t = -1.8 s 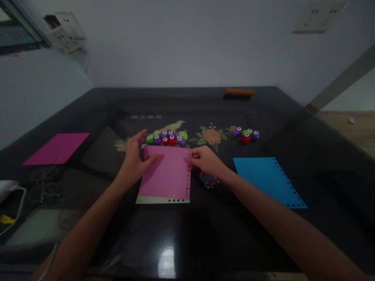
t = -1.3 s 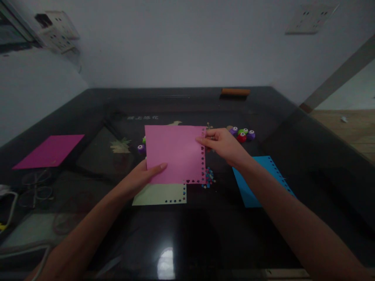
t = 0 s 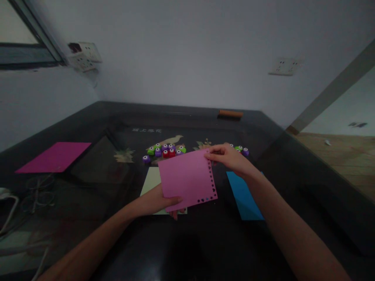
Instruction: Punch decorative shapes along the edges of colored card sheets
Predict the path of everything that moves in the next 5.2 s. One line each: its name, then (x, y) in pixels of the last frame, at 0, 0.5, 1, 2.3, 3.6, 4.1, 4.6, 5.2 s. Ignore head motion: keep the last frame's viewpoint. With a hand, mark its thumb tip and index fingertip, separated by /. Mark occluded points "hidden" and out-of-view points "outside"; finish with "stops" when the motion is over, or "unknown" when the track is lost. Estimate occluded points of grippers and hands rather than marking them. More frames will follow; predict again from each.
light pink card sheet: (187, 180) (190, 184) (198, 198) (199, 194) (183, 162) (185, 162) (190, 166) (188, 167)
green craft punch: (182, 150) (182, 150) (182, 150) (204, 151) (216, 183) (215, 183) (215, 186) (214, 186)
left hand: (185, 200)/(184, 203) (185, 205)/(190, 199) (186, 218)/(191, 214) (189, 212)/(191, 213) (197, 185)/(197, 192) (198, 186)/(198, 194) (198, 190)/(199, 197) (198, 192)/(199, 202)
right hand: (204, 156)/(205, 159) (205, 153)/(205, 159) (184, 146)/(185, 147) (201, 152)/(200, 147) (216, 187)/(212, 179) (214, 187)/(212, 180) (212, 190)/(211, 184) (211, 192)/(210, 185)

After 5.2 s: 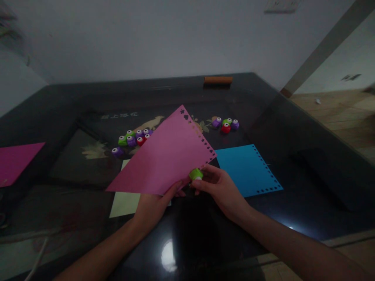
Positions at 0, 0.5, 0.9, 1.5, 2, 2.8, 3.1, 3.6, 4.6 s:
light pink card sheet: (165, 156) (167, 155) (167, 155) (166, 155) (166, 156) (165, 156) (165, 156) (165, 157) (156, 150)
left hand: (180, 183)/(182, 193) (180, 183)/(181, 194) (181, 183)/(182, 196) (180, 184)/(182, 197) (179, 184)/(181, 198) (181, 185)/(182, 198) (181, 185)/(182, 198) (182, 186)/(183, 194) (175, 177)/(176, 189)

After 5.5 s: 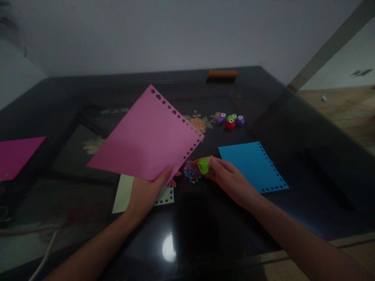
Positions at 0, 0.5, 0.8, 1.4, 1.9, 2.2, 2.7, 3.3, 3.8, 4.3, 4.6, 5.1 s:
light pink card sheet: (148, 137) (149, 138) (149, 138) (162, 136) (163, 137) (166, 138) (170, 141) (174, 142) (180, 143) (200, 159) (201, 162) (205, 167)
green craft punch: (204, 165) (203, 166) (203, 168) (215, 156) (221, 144) (244, 109) (221, 124) stops
left hand: (173, 166)/(177, 173) (171, 166)/(175, 176) (169, 167)/(169, 184) (172, 167)/(172, 184) (173, 165)/(171, 183) (173, 166)/(172, 184) (176, 168)/(174, 184) (179, 171)/(176, 186) (180, 171)/(179, 183) (195, 187)/(191, 201) (197, 188)/(192, 201) (202, 192)/(196, 208)
right hand: (208, 157)/(195, 162) (206, 160)/(195, 162) (203, 165)/(194, 158) (209, 165)/(210, 144) (217, 152)/(216, 138) (242, 110)/(240, 106) (221, 125)/(221, 121) (221, 126)/(220, 120) (231, 132)/(229, 133) (237, 154)/(225, 160) (247, 149)/(228, 157) (231, 161)/(229, 156)

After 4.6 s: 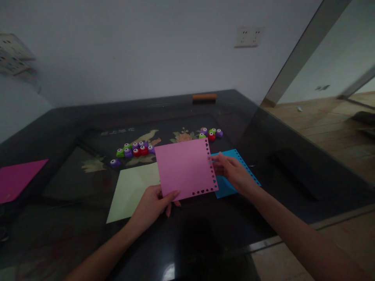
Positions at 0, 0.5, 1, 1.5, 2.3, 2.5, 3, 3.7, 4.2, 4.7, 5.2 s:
light pink card sheet: (186, 169) (190, 174) (215, 164) (231, 168) (230, 169) (230, 169) (230, 170) stops
left hand: (180, 190)/(178, 204) (184, 193)/(181, 209) (191, 200)/(187, 214) (207, 197)/(215, 188) (209, 199)/(218, 188) (209, 199)/(218, 188) (208, 199)/(217, 187) (208, 199)/(217, 187) (209, 199)/(218, 185) (170, 179)/(181, 173) (134, 175)/(136, 167)
right hand: (215, 154)/(205, 162) (207, 165)/(206, 162) (232, 154)/(231, 151) (243, 159)/(244, 154) (241, 161)/(242, 155) (241, 161)/(242, 156) (242, 161)/(243, 154) (243, 162)/(241, 157) (244, 162)/(243, 157) (243, 160)/(243, 157) (244, 158)/(246, 155)

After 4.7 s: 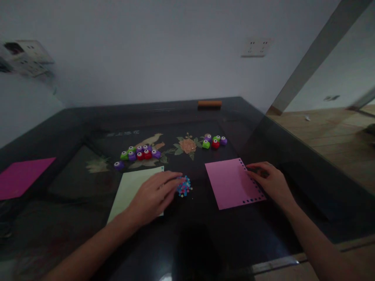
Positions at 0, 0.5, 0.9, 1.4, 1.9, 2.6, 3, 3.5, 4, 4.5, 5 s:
pale green card sheet: (131, 187) (131, 187) (131, 187) (131, 187) (131, 187) (131, 187) (137, 196) (137, 181) (149, 164) (161, 169) (175, 175)
left hand: (173, 187)/(183, 181) (136, 180)/(139, 171) (138, 185)/(140, 169) (142, 187)/(143, 169) (143, 188)/(144, 171) (143, 188)/(141, 171) (141, 183)/(141, 168) (122, 165)/(126, 160) (141, 177)/(142, 182) (152, 185)/(153, 190) (162, 193)/(164, 198)
right hand: (247, 170)/(248, 167) (249, 169)/(251, 166) (217, 161)/(215, 160) (154, 179)/(157, 166) (156, 180)/(155, 167) (158, 170)/(159, 171) (157, 170)/(156, 171) (161, 159)/(160, 161) (173, 142)/(175, 143) (179, 177)/(180, 179) (185, 188)/(183, 182)

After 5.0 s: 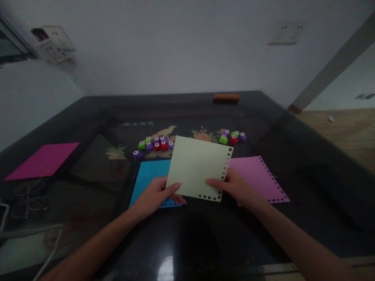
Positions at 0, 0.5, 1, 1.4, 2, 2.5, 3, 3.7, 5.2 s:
pale green card sheet: (199, 168) (200, 168) (205, 163) (208, 160) (209, 157) (208, 157) (210, 157) (210, 157) (222, 147)
red craft punch: (157, 147) (157, 147) (157, 147) (157, 147) (157, 147) (157, 147) (157, 147) (155, 147) (199, 171)
left hand: (184, 184)/(184, 189) (185, 184)/(184, 189) (150, 154)/(153, 155) (137, 150)/(136, 150) (141, 155)/(137, 152) (141, 155)/(138, 152) (153, 149)/(151, 144) (158, 150)/(155, 144) (204, 177)/(204, 166)
right hand: (206, 181)/(203, 176) (206, 183)/(203, 175) (209, 178)/(206, 173) (211, 175)/(209, 170) (212, 173)/(209, 167) (212, 173)/(210, 165) (213, 174)/(211, 166) (216, 172)/(212, 167) (221, 165)/(219, 167)

